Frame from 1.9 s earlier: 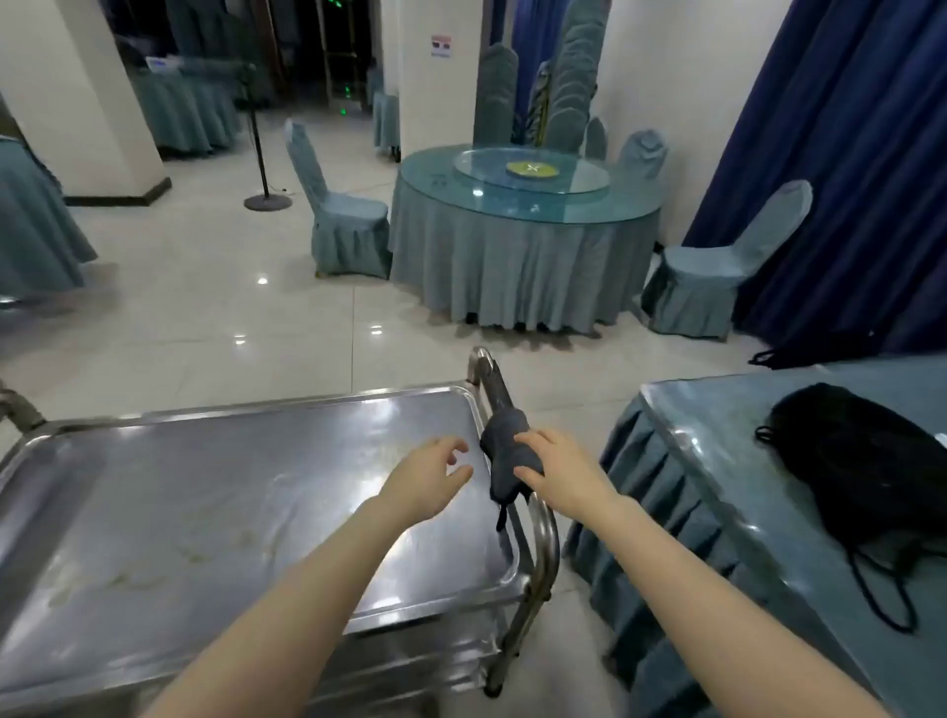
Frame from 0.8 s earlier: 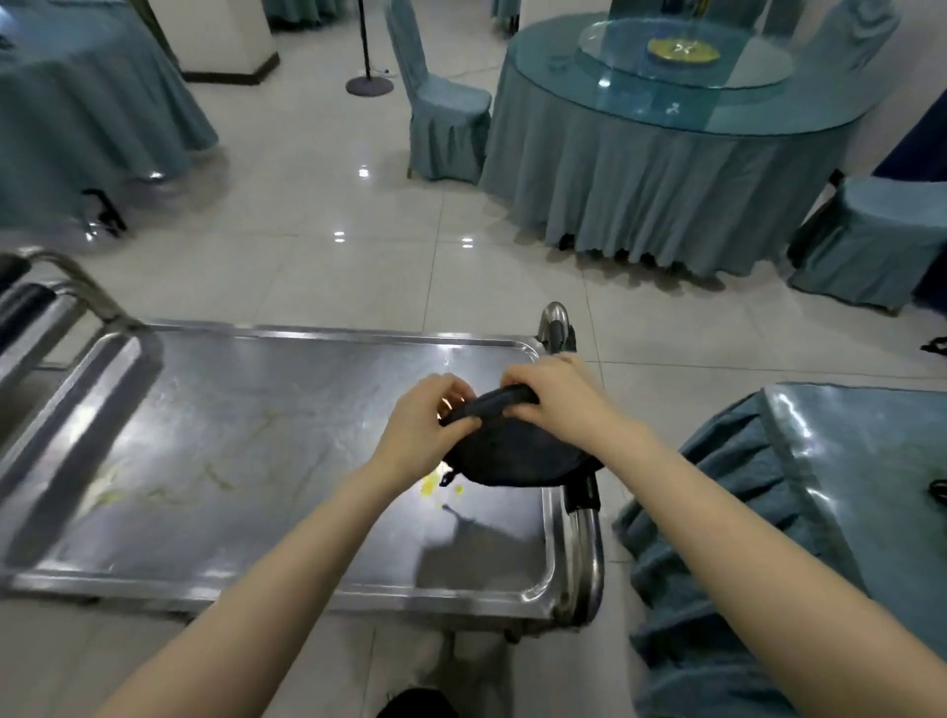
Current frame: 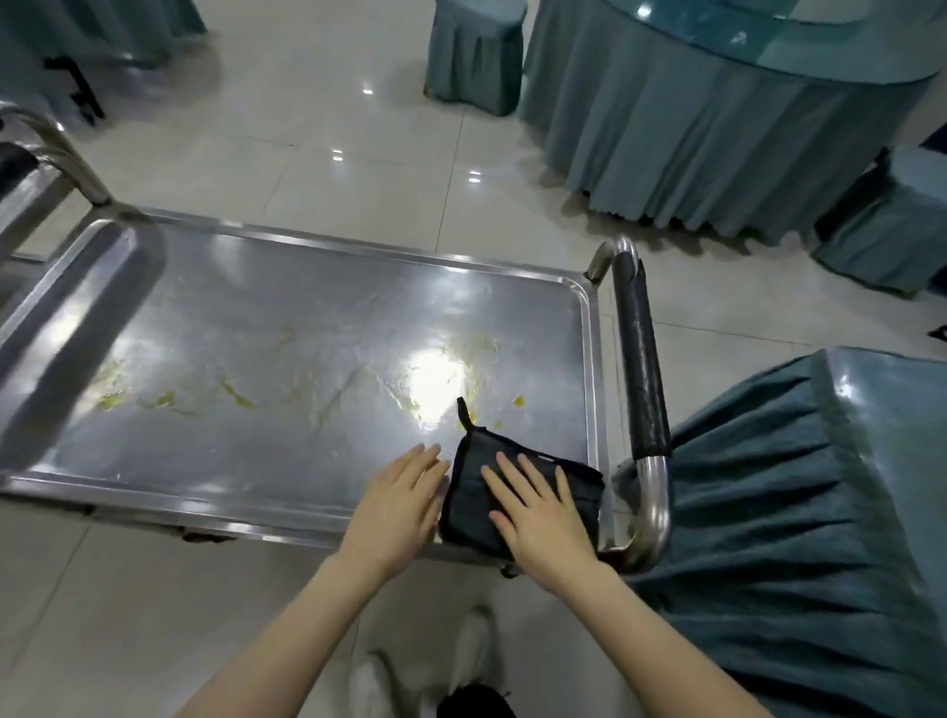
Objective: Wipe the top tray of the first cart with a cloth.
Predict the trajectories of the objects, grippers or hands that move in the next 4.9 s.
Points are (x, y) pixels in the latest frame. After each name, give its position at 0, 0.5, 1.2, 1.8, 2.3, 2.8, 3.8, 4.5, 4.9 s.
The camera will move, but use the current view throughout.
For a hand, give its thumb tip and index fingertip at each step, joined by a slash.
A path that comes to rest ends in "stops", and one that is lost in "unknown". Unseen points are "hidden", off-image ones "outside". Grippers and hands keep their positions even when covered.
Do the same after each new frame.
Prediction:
dark gray cleaning cloth: (521, 494) (523, 407) (492, 447) (453, 421) (448, 291) (410, 371) (360, 282) (318, 272) (255, 422)
left hand: (437, 497)/(438, 469) (428, 510)/(434, 471) (394, 494)/(402, 468) (383, 486)/(388, 464) (376, 488)/(376, 459) (310, 501)/(314, 468) (219, 478)/(235, 449) (218, 477)/(231, 453) (203, 488)/(213, 467)
right hand: (492, 511)/(486, 464) (492, 409)/(505, 371) (460, 467)/(466, 420) (421, 445)/(421, 400) (416, 297)/(428, 272) (376, 393)/(375, 356) (326, 286)/(343, 262) (282, 280)/(299, 255) (215, 448)/(214, 402)

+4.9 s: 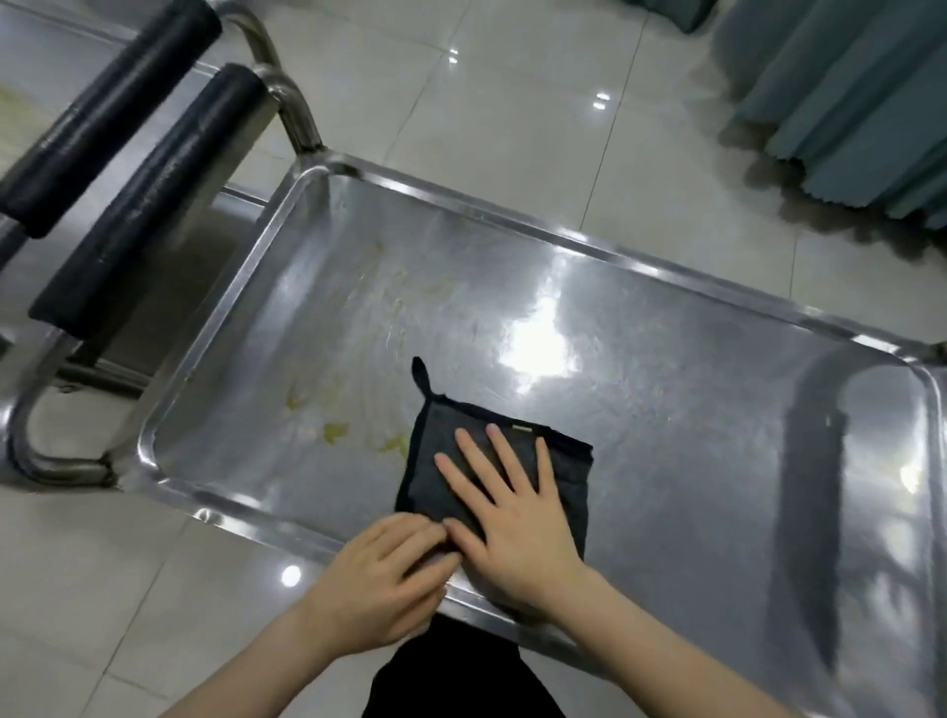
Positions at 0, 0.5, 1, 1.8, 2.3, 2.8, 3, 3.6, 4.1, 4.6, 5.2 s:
dark gray cleaning cloth: (494, 490) (508, 283) (434, 374) (377, 293) (277, 426) (296, 282) (254, 411) (354, 208) (476, 241) (527, 261) (424, 227)
left hand: (442, 577)/(452, 550) (353, 518)/(352, 468) (259, 466)/(258, 403) (263, 472)/(252, 396) (226, 453)/(212, 388) (229, 456)/(213, 388) (217, 444)/(215, 383) (279, 183)/(296, 142) (313, 186)/(330, 148) (315, 179)/(324, 137) (355, 214)/(358, 178)
right hand: (448, 517)/(447, 454) (459, 293)/(476, 253) (390, 399)/(400, 343) (336, 299)/(359, 254) (236, 457)/(234, 393) (243, 297)/(259, 247) (217, 446)/(206, 381) (289, 208)/(309, 173) (432, 231)/(465, 191) (484, 260)/(514, 224) (380, 233)/(401, 197)

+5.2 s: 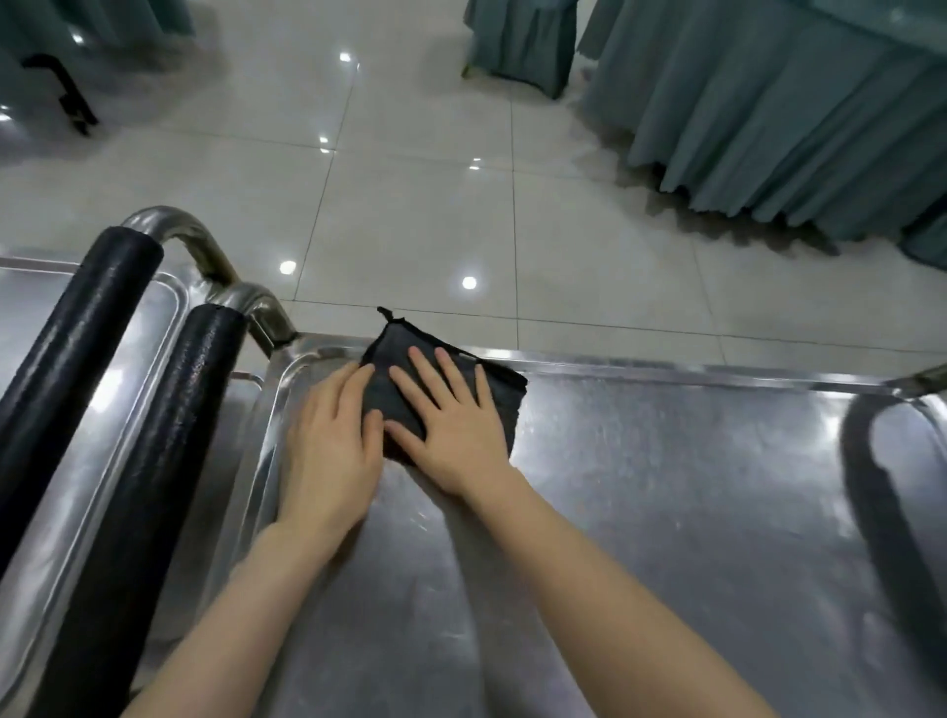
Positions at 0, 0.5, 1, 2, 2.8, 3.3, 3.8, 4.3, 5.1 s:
dark gray cleaning cloth: (441, 395) (579, 407) (751, 429) (860, 433) (784, 488) outside (880, 540) (581, 522) (445, 529)
left hand: (371, 413)/(362, 370) (472, 420)/(466, 380) (477, 425)/(455, 390) (712, 457)/(682, 417) (689, 437)/(675, 402) (706, 553)/(664, 499) (607, 578)/(578, 531) (512, 600)/(497, 551) (274, 568)/(285, 500)
right hand: (396, 418)/(403, 366) (535, 407)/(554, 363) (706, 410)/(736, 378) (810, 415)/(837, 382) (747, 494)/(755, 443) (915, 543)/(944, 512) (827, 527)/(852, 487) (530, 535)/(550, 473) (392, 555)/(416, 483)

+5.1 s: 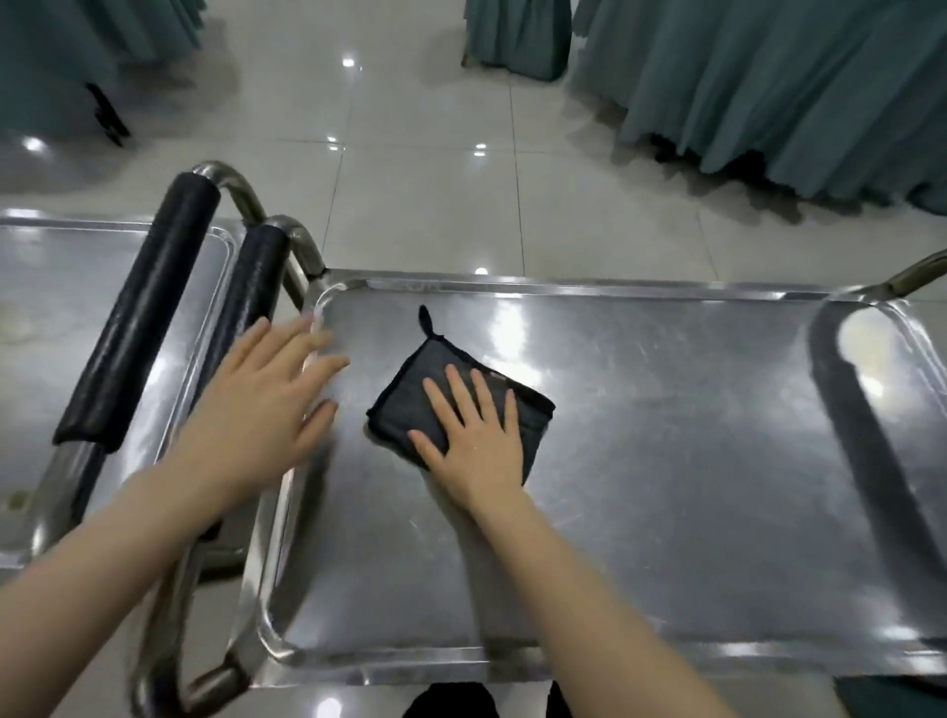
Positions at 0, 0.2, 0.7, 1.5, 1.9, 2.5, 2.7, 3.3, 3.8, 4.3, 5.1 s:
dark gray cleaning cloth: (460, 413) (626, 421) (356, 410) (396, 507) (487, 484) (617, 583) (526, 587) (767, 643) (601, 635) (705, 528) (765, 503)
left hand: (330, 404)/(333, 369) (299, 385)/(298, 347) (282, 355)/(299, 325) (274, 363)/(285, 342) (260, 533)/(267, 484) (308, 591)/(322, 543) (318, 667)/(319, 609) (535, 700)/(524, 660) (510, 647)/(499, 599) (574, 563)/(555, 506) (662, 547)/(614, 508)
right hand: (417, 431)/(435, 379) (578, 416)/(608, 381) (288, 437)/(304, 382) (356, 549)/(361, 483) (433, 498)/(458, 441) (570, 609)/(579, 538) (470, 615)/(487, 542) (728, 691)/(707, 630) (557, 665)/(549, 589) (654, 526)/(676, 476) (720, 509)/(726, 458)

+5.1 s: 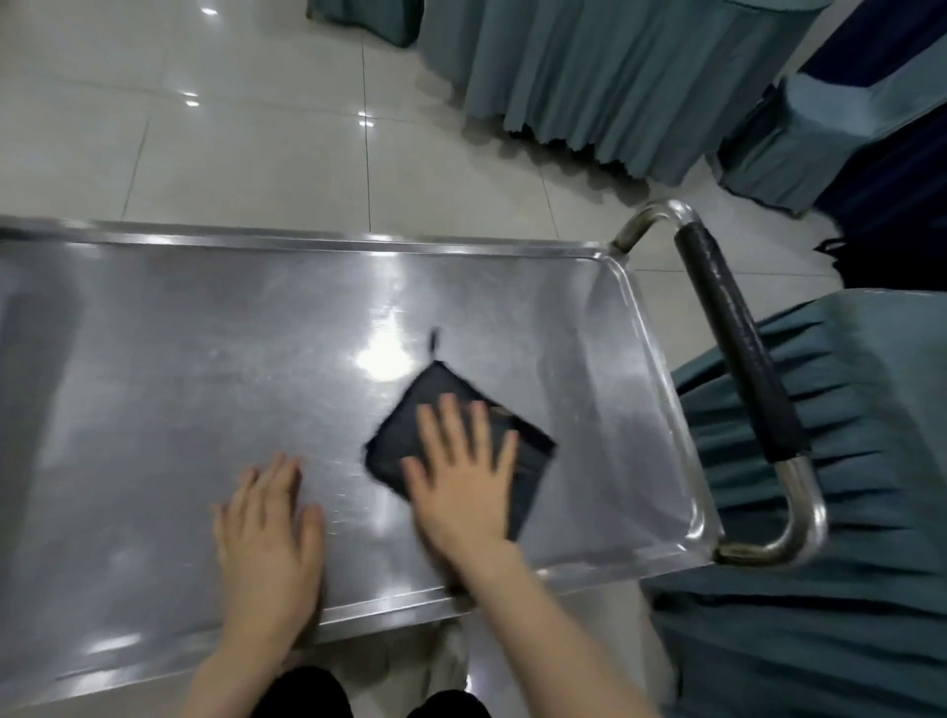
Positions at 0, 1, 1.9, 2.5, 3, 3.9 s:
dark gray cleaning cloth: (459, 450) (635, 407) (523, 578) (455, 589) (448, 585) outside
left hand: (312, 507)/(292, 473) (443, 505)/(407, 457) (464, 622)/(459, 578) (383, 640)/(374, 600) (365, 656)/(376, 615) outside
right hand: (412, 461)/(429, 409) (597, 399)/(616, 363) (492, 626)/(484, 573) (423, 641)/(404, 593) (416, 637)/(399, 587) outside

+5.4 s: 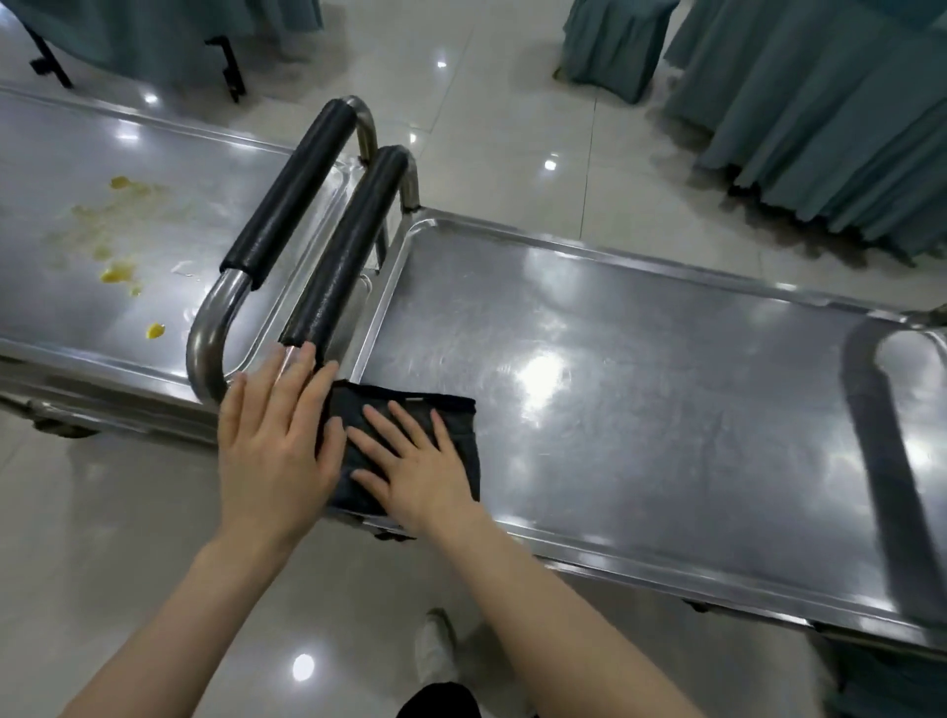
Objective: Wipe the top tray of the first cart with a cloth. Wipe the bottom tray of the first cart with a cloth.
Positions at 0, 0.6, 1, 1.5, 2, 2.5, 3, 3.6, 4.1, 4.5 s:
dark gray cleaning cloth: (401, 452) (606, 493) (864, 427) (838, 594) (797, 653) outside outside outside (52, 239) (292, 647)
left hand: (323, 409)/(323, 361) (523, 492)/(508, 460) (702, 505)/(675, 469) (785, 655)/(796, 583) (736, 681)/(750, 615) outside outside outside (35, 232)/(10, 93) (238, 646)/(266, 547)
right hand: (361, 469)/(356, 424) (573, 516)/(571, 467) (832, 420)/(844, 390) (813, 655)/(797, 583) (793, 650)/(754, 601) outside outside outside (128, 267)/(52, 159) (325, 623)/(312, 560)

